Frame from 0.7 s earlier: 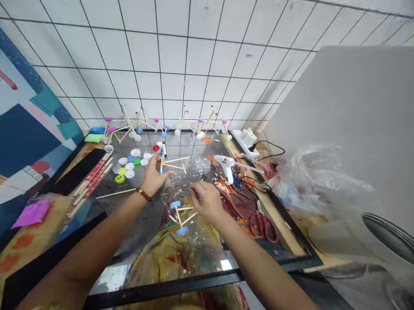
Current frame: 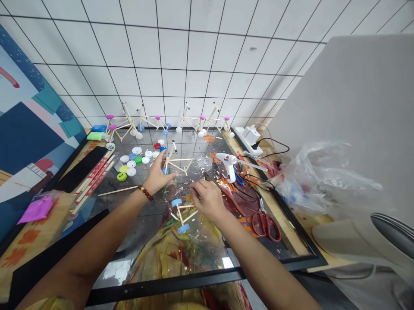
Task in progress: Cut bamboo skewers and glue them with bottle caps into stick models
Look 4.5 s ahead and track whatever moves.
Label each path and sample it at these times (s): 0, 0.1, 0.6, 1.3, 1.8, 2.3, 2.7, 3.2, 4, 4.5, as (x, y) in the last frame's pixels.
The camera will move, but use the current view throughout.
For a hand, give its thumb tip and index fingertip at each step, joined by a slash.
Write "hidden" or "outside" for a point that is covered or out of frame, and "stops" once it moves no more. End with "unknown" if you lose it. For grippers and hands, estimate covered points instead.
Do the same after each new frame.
left hand: (178, 175)/(167, 149) (179, 175)/(167, 149) (155, 157)/(149, 141) (169, 195)/(174, 192) (166, 208)/(184, 188) (172, 214)/(188, 198) (174, 219)/(189, 206) (168, 162)/(162, 145) (175, 161)/(175, 156) (176, 161)/(176, 156)
right hand: (193, 188)/(190, 189) (193, 189)/(191, 189) (194, 187)/(190, 185) (202, 183)/(194, 178) (203, 184)/(194, 177) (218, 175)/(209, 168) (216, 177)/(208, 171) (197, 167)/(193, 160) (195, 170)/(188, 162) (194, 171)/(188, 162)

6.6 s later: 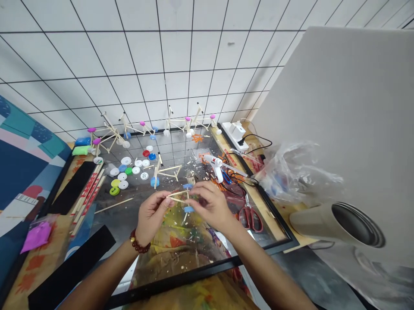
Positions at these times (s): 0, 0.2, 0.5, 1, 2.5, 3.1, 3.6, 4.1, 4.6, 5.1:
stick triangle with two blue wheels: (183, 197) (182, 190) (192, 168) (190, 168) (190, 167) (182, 170) (182, 171) stops
left hand: (170, 199)/(170, 194) (174, 195)/(176, 188) (158, 180)/(147, 164) (168, 170)/(167, 163) (161, 177)/(155, 159) (157, 187)/(151, 166) (159, 188)/(154, 168) stops
right hand: (190, 199)/(188, 195) (182, 197)/(178, 197) (191, 169)/(188, 169) (187, 168)/(186, 168) (189, 166)/(187, 167) (180, 173)/(179, 173) (181, 173)/(180, 174) (182, 175)/(178, 173) stops

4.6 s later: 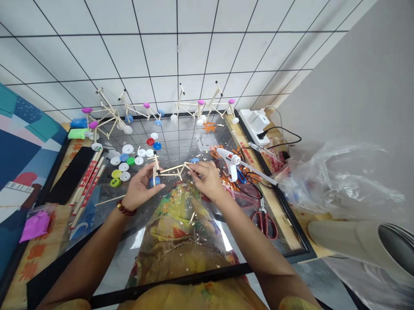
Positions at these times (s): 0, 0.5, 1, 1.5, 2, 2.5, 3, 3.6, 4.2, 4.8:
left hand: (165, 186)/(160, 163) (165, 186)/(160, 163) (164, 185)/(159, 163) (162, 188)/(156, 159) (158, 184)/(155, 161) (158, 186)/(155, 160) (159, 187)/(154, 159) (158, 188)/(152, 158) (121, 171)/(128, 151) (133, 178)/(122, 157)
right hand: (190, 171)/(185, 167) (190, 172)/(185, 168) (189, 174)/(188, 168) (194, 172)/(194, 156) (184, 172)/(180, 164) (186, 174)/(181, 164) (187, 176)/(183, 161) (189, 176)/(184, 163) (210, 169)/(208, 159) (204, 174)/(201, 166)

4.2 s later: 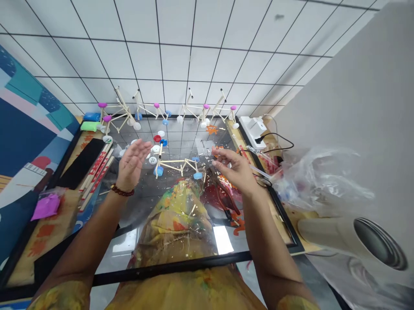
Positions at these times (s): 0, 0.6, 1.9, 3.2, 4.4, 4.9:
white hot glue gun: (230, 156) (230, 156) (230, 156) (218, 158) (215, 158) (210, 157)
left hand: (137, 158)/(142, 141) (145, 166)/(136, 146) unknown
right hand: (213, 162)/(212, 154) (207, 168)/(205, 161) (239, 177)/(242, 173) (215, 165)/(211, 162) (211, 163)/(211, 166) (207, 163)/(209, 168)

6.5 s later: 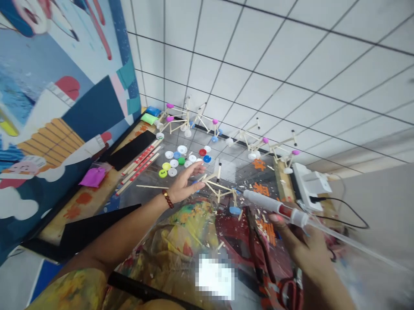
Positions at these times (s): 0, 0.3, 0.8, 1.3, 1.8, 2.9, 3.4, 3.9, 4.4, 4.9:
white hot glue gun: (275, 207) (275, 206) (274, 207) (273, 205) (270, 209) (268, 215) (265, 213) (274, 209) (287, 204) (275, 193)
left hand: (205, 184)/(205, 162) (204, 183)/(205, 162) (204, 182)/(205, 162) (204, 182)/(205, 162) (200, 178)/(200, 157) (155, 205)/(153, 183) unknown
right hand: (268, 216)/(268, 216) (269, 214)/(268, 210) (270, 214)/(265, 209) (270, 212)/(267, 211) (266, 214)/(263, 211) (260, 221)/(256, 211) (257, 220)/(254, 208) unknown

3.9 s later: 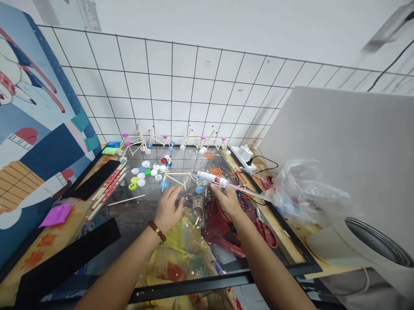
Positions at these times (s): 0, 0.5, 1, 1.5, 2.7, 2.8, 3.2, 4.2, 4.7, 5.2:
white hot glue gun: (213, 171) (213, 162) (208, 161) stops

